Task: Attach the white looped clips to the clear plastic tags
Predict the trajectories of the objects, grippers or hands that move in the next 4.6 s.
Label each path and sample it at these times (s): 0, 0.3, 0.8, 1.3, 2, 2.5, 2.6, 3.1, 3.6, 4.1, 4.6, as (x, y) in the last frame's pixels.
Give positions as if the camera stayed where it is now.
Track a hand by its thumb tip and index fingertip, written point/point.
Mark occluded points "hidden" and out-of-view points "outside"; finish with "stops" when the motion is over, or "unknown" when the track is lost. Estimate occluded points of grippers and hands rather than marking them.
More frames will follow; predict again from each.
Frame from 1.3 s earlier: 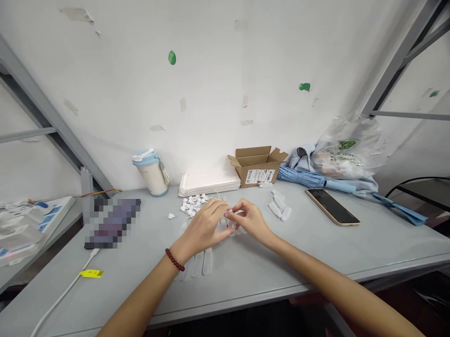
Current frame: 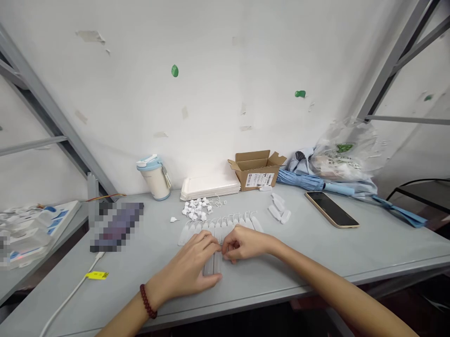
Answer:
clear plastic tag: (265, 188) (265, 188) (264, 190) (264, 188) (262, 189) (224, 210) (225, 210) (226, 209) (228, 208) (232, 207) (228, 211)
white looped clip: hidden hidden hidden hidden (213, 203) (218, 206) (221, 206) (225, 205) (228, 201) (232, 196) (227, 197)
left hand: (218, 276)/(223, 258) (217, 221)/(220, 223) (205, 213)/(210, 217) (206, 212)/(215, 213) (205, 210)/(217, 207) (213, 213)/(225, 207) (214, 213)/(225, 207) (219, 215)/(228, 205) (222, 216)/(229, 199) (223, 220)/(236, 203) (229, 218)/(231, 203)
right hand: (228, 259)/(225, 262) (232, 239)/(231, 243) (267, 191)/(261, 188) (271, 191)/(263, 186) (260, 192)/(256, 188) (229, 215)/(225, 207) (230, 215)/(226, 207) (231, 213)/(227, 205) (230, 213)/(228, 205) (231, 208)/(230, 203) (232, 211)/(225, 208)

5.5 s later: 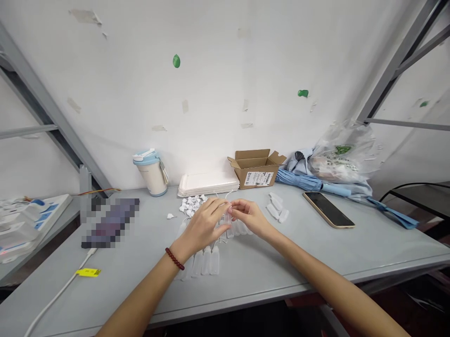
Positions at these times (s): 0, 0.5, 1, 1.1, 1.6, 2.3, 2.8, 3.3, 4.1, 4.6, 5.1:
clear plastic tag: (228, 216) (230, 222) (232, 264) (228, 264) (225, 265) (224, 261) stops
clear plastic tag: (276, 199) (276, 199) (276, 199) (276, 199) (276, 199) (276, 199) (275, 199) (274, 198) (268, 196) (264, 198) (237, 202)
white looped clip: (229, 205) (230, 208) (234, 248) (232, 247) (230, 246) (228, 244) (227, 241) stops
white looped clip: hidden hidden hidden hidden hidden hidden hidden hidden hidden (209, 196) (218, 198)
left hand: (231, 223)/(236, 206) (233, 228)/(236, 211) (236, 284)/(239, 257) (233, 286)/(234, 259) (230, 288)/(232, 262) (227, 276)/(232, 255) (214, 201)/(219, 203) unknown
right hand: (228, 210)/(226, 207) (232, 213)/(228, 215) (238, 261)/(245, 265) (239, 264)/(243, 267) (239, 267)/(238, 268) (238, 267)/(233, 264) (263, 193)/(260, 195) (275, 197)/(269, 197) (269, 199)/(263, 191) (266, 200)/(262, 194) (236, 204)/(236, 199)

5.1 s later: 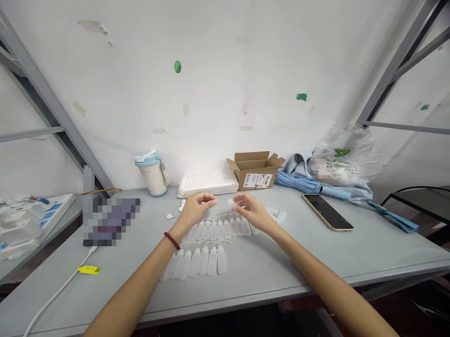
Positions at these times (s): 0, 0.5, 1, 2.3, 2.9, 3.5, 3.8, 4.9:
clear plastic tag: (234, 203) (225, 208) (224, 212) (231, 209) (232, 209) (230, 210) (229, 212) (238, 264)
white looped clip: (216, 199) (222, 204) (225, 206) (228, 195) (228, 195) (226, 196) (225, 197) (240, 247)
left hand: (219, 200)/(216, 201) (221, 207)/(224, 207) (220, 210)/(229, 209) (226, 213)/(230, 201) (230, 219)/(236, 202) (233, 220)/(232, 202) (230, 220)/(233, 204) (239, 284)/(240, 260)
right hand: (233, 206)/(234, 201) (226, 216)/(226, 207) (226, 217)/(223, 207) (233, 206)/(230, 202) (233, 204)/(232, 200) (232, 206)/(230, 204) (232, 203)/(229, 205) (243, 261)/(248, 262)

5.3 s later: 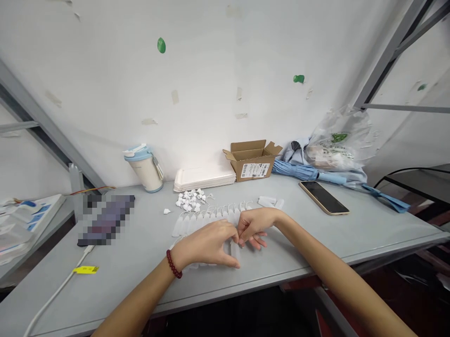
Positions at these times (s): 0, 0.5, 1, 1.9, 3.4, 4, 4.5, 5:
clear plastic tag: (267, 200) (267, 200) (267, 200) (265, 199) (258, 198) (228, 198) (224, 201) (224, 202)
white looped clip: (238, 235) (233, 233) (232, 233) stops
white looped clip: hidden hidden hidden hidden (204, 197) (218, 199) stops
left hand: (239, 269)/(239, 248) (236, 261)/(231, 244) (235, 264)/(231, 245) (194, 206)/(206, 205) (195, 203)/(207, 201) (216, 201)/(221, 201) (217, 199)/(219, 200) (216, 197)/(216, 199)
right hand: (240, 245)/(246, 247) (236, 248)/(241, 248) (236, 249)/(242, 251) (258, 192)/(256, 191) (259, 199)/(255, 195) (236, 200)/(237, 192) (231, 206)/(233, 199) (232, 208)/(233, 200)

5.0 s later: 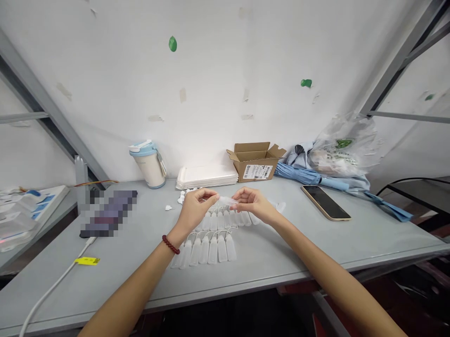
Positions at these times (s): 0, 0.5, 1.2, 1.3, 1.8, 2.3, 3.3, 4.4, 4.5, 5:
clear plastic tag: (227, 201) (227, 198) (228, 202) (227, 202) (227, 202) (228, 201) (231, 199) (239, 249) stops
white looped clip: (218, 197) (220, 195) (224, 198) (225, 197) (226, 195) (235, 195) (228, 193) (241, 232) (240, 232) (237, 230)
left hand: (219, 196)/(219, 198) (220, 196)/(222, 196) (223, 200)/(229, 198) (222, 200)/(229, 199) (222, 203)/(230, 198) (223, 204)/(232, 197) (233, 212)/(236, 199) (241, 264)/(238, 251) (240, 261)/(236, 250) (232, 224)/(229, 225)
right hand: (234, 207)/(235, 199) (235, 203)/(237, 197) (231, 207)/(231, 203) (231, 207)/(227, 198) (230, 207)/(224, 195) (231, 203)/(228, 196) (233, 201)/(237, 196) (251, 248)/(248, 251) (251, 249)/(246, 251) (251, 235)/(248, 238)

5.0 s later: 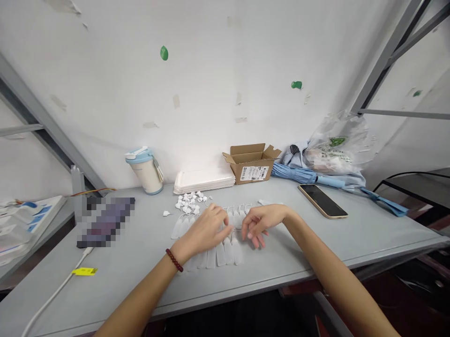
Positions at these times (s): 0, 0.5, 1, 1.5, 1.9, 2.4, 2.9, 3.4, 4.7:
clear plastic tag: (264, 202) (265, 202) (264, 201) (254, 193) (244, 195) (241, 195) (225, 206) stops
white looped clip: hidden hidden hidden hidden (210, 199) (210, 194) (220, 203) stops
left hand: (230, 227)/(227, 228) (199, 212)/(210, 210) (197, 214)/(204, 217) (198, 211)/(209, 208) (196, 207)/(213, 202) (198, 205)/(214, 198) (212, 208)/(226, 205) (219, 207)/(225, 205) (221, 205)/(221, 204)
right hand: (248, 238)/(246, 241) (268, 201)/(266, 198) (266, 205)/(264, 201) (255, 197)/(253, 194) (244, 198)/(242, 195) (242, 199)/(240, 196) (230, 210)/(225, 205) stops

